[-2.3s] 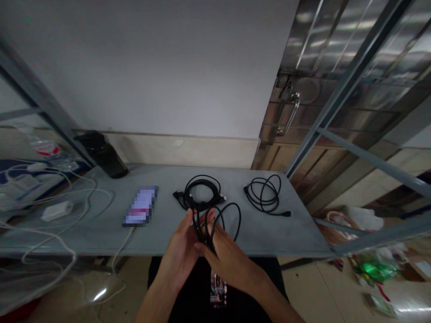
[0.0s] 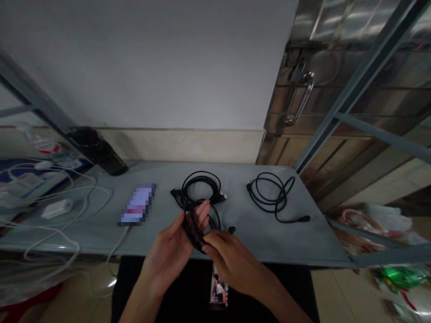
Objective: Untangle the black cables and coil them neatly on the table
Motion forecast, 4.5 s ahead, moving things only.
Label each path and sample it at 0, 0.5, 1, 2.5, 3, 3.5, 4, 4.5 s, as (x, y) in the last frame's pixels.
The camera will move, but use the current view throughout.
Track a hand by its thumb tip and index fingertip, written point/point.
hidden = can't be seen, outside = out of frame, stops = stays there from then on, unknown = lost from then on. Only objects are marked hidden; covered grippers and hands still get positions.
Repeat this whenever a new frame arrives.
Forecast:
black cable: (202, 229) (204, 218) (200, 190) (202, 194) stops
black cable: (272, 193) (272, 193) (272, 193) (272, 193) (270, 191) (270, 196) (268, 204) (235, 226)
left hand: (186, 217)/(195, 202) (188, 204)/(195, 207) (193, 187)/(193, 187) (193, 189)/(192, 180) (198, 192)/(201, 189) (198, 192)/(200, 189) (204, 196)/(206, 195) (233, 225)/(238, 224)
right hand: (207, 246)/(200, 252) (196, 252)/(201, 241) (207, 201)/(209, 198) (246, 208)/(247, 203) (255, 202)/(263, 193) (256, 205)/(259, 204) (260, 214)/(259, 209) (233, 243)/(228, 222)

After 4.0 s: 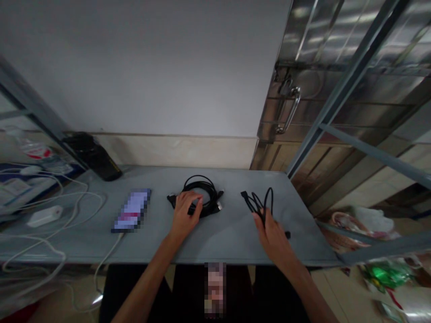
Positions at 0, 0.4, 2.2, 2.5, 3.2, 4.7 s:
black cable: (262, 208) (231, 228) (241, 226) (224, 234) (211, 232) (200, 198)
left hand: (201, 200)/(203, 200) (229, 227)/(234, 226) (154, 222)/(162, 214) (178, 223)/(192, 221) (206, 201)/(211, 205) (186, 194)/(186, 182)
right hand: (254, 218)/(253, 213) (230, 246)/(224, 225) unknown

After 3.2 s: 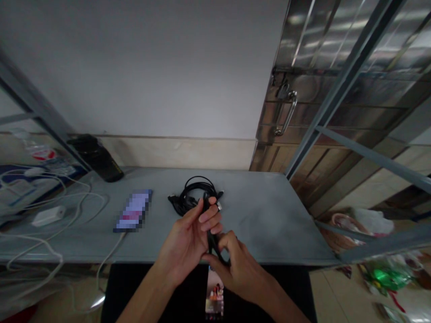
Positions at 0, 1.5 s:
black cable: (211, 229) (200, 198)
left hand: (206, 199)/(211, 202) (187, 194)/(187, 183)
right hand: (206, 257)/(216, 250) (188, 230)/(197, 209)

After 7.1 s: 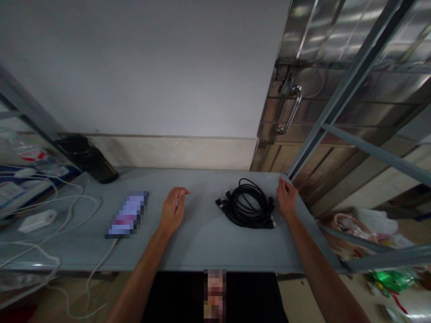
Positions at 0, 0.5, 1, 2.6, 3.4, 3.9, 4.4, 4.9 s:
black cable: (249, 205) (249, 205) (247, 203) (278, 167) (195, 244) (234, 248) (223, 243) (189, 243)
left hand: (183, 192)/(189, 194) (183, 193)/(189, 194) (184, 193)/(190, 195) (187, 196)/(192, 197) (151, 240)/(164, 228) (105, 239)/(115, 230) (147, 240)/(157, 227) (175, 232)/(186, 221)

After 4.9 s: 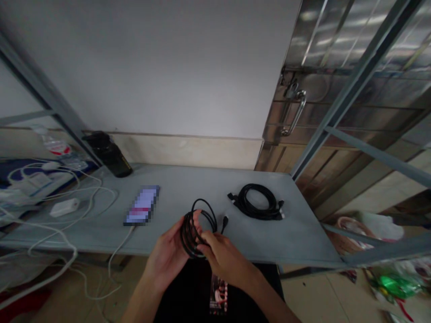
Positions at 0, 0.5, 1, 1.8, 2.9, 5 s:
black cable: (199, 231) (202, 207) (204, 203) (196, 200) stops
left hand: (187, 220)/(197, 212) (195, 207)/(193, 202) (203, 216)/(199, 205) (198, 217)/(202, 213) (200, 217)/(204, 214) (239, 246)/(239, 219)
right hand: (200, 249)/(196, 247) (203, 230)/(207, 224) (211, 221)/(208, 218) (235, 209)/(236, 201) (250, 215)/(253, 210) (267, 211)/(257, 211)

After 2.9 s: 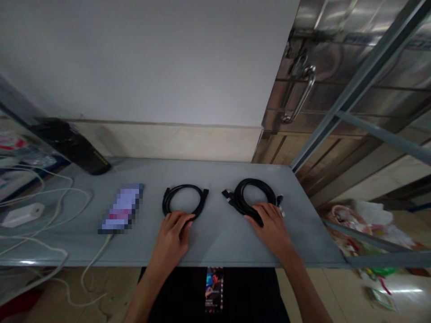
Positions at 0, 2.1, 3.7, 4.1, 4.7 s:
black cable: (255, 197) (255, 214) (227, 219) (228, 240) (228, 242)
left hand: (189, 222)/(195, 216) (234, 264)/(235, 231) (106, 208)/(129, 201) (229, 227)/(259, 235) (276, 215)/(277, 226)
right hand: (247, 216)/(250, 209) (271, 227)/(256, 223) unknown

